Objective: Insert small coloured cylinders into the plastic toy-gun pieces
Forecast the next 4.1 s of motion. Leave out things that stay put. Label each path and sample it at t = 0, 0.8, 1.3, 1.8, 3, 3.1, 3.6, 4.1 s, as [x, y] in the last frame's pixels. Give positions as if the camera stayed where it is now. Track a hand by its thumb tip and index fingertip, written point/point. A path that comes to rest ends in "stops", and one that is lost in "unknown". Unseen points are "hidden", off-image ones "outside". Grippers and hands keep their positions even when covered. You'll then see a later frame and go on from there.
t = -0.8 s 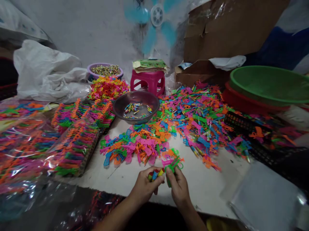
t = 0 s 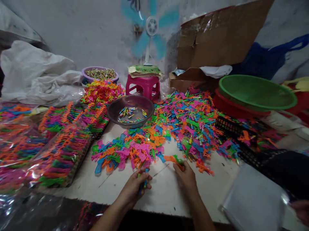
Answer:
orange plastic toy gun: [171, 159] [161, 172] [166, 175] [167, 175] hidden hidden hidden hidden
blue plastic toy gun: hidden hidden [161, 158] [161, 158] [172, 157] [175, 158] [159, 178] [164, 178]
left hand: [150, 172]/[148, 170] [153, 174]/[151, 170] [156, 175]/[156, 173] [156, 179]/[159, 183] [148, 173]/[146, 171] [149, 171]/[148, 170] [155, 177]/[154, 177] [150, 171]/[152, 171]
right hand: [172, 164]/[175, 166] [160, 181]/[159, 174] [164, 173]/[163, 179] [164, 174]/[163, 180] [171, 160]/[171, 158] [175, 163]/[175, 159] [158, 178]/[156, 177] [162, 171]/[163, 178]

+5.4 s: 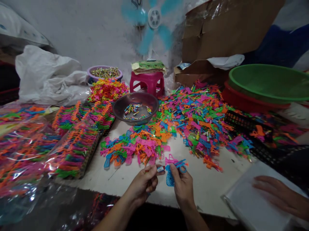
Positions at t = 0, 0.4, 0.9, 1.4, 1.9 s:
bunch of small coloured cylinders: [159, 169] [159, 169] [159, 172] [151, 176] [157, 168]
pink plastic toy gun: hidden hidden hidden [164, 150] [165, 166]
left hand: [156, 166]/[162, 168] [157, 166]/[162, 167] [157, 169]/[160, 168] [152, 170]/[150, 163] [160, 171]/[159, 162]
right hand: [172, 165]/[169, 170] [170, 165]/[168, 170] [174, 159]/[174, 166] [164, 154]/[162, 147] [167, 167]/[168, 174]

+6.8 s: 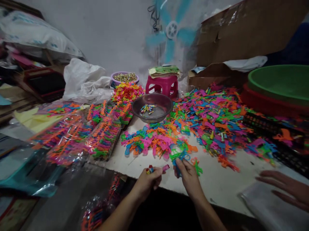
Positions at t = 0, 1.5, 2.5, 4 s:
bunch of small coloured cylinders: [152, 170] [150, 168] [161, 179] [162, 167]
orange plastic toy gun: [194, 161] [188, 168] [172, 178] [192, 150]
green plastic toy gun: [198, 169] [200, 168] [178, 175] [185, 148]
left hand: [163, 169]/[164, 175] [155, 165]/[156, 165] [170, 172]/[172, 175] [166, 168]/[165, 163]
right hand: [176, 160]/[175, 170] [188, 162]/[194, 161] [178, 177]/[173, 166] [184, 151]/[187, 154]

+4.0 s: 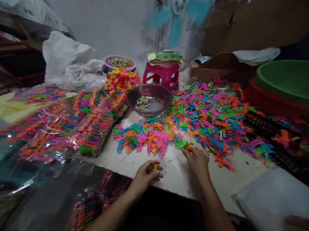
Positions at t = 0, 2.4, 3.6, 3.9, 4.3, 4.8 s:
handful of shiny coloured cylinders: hidden [149, 86] [161, 173] [161, 172] [161, 170] [163, 176]
left hand: [161, 169]/[160, 162] [156, 93]/[156, 93] [161, 165]/[165, 165] [160, 161]/[163, 161] [160, 160]/[163, 160] [159, 160]/[167, 165]
right hand: [181, 149]/[184, 152] [197, 142]/[196, 137] [179, 159]/[175, 161] [175, 161]/[172, 163] [175, 160]/[171, 159] [165, 167]/[162, 171]

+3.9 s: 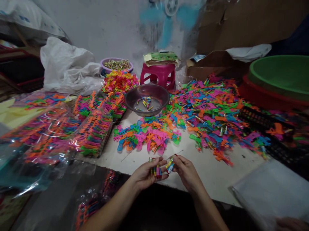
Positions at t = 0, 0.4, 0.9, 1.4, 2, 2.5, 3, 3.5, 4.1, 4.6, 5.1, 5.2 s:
handful of shiny coloured cylinders: [160, 169] [161, 167] [162, 173] [163, 172] [161, 169] [155, 165] [160, 172] [151, 165] [151, 164] [153, 163] [155, 167] [158, 168]
blue plastic toy gun: hidden hidden hidden hidden hidden hidden hidden hidden [168, 150] [169, 160] [171, 162] [171, 159]
left hand: [159, 159]/[162, 159] [159, 158]/[162, 158] [159, 157]/[166, 162] [165, 168]/[169, 163] [161, 163]/[166, 165] [161, 164]/[162, 161] [169, 178]/[168, 172] [160, 163]/[158, 161] [161, 163]/[158, 160] [163, 165]/[160, 158] [167, 169]/[165, 165] [169, 172]/[166, 169]
right hand: [173, 157]/[171, 160] [174, 157]/[170, 156] [164, 163]/[162, 167] [167, 163]/[165, 158] [170, 160]/[172, 162] [163, 178]/[158, 175] [168, 157]/[165, 152] [177, 157]/[180, 152] [167, 142]/[168, 144] [169, 159]/[170, 167] [170, 164]/[169, 169] [169, 166]/[167, 168]

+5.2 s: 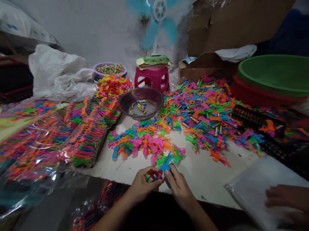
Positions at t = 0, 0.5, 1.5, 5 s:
green plastic toy gun: [176, 158] [176, 156] [171, 165] hidden
left hand: [164, 180]/[162, 176] [156, 169]/[153, 164] [161, 173]/[158, 166] unknown
right hand: [164, 173]/[163, 175] [177, 152]/[182, 147] [164, 165]/[164, 168] unknown

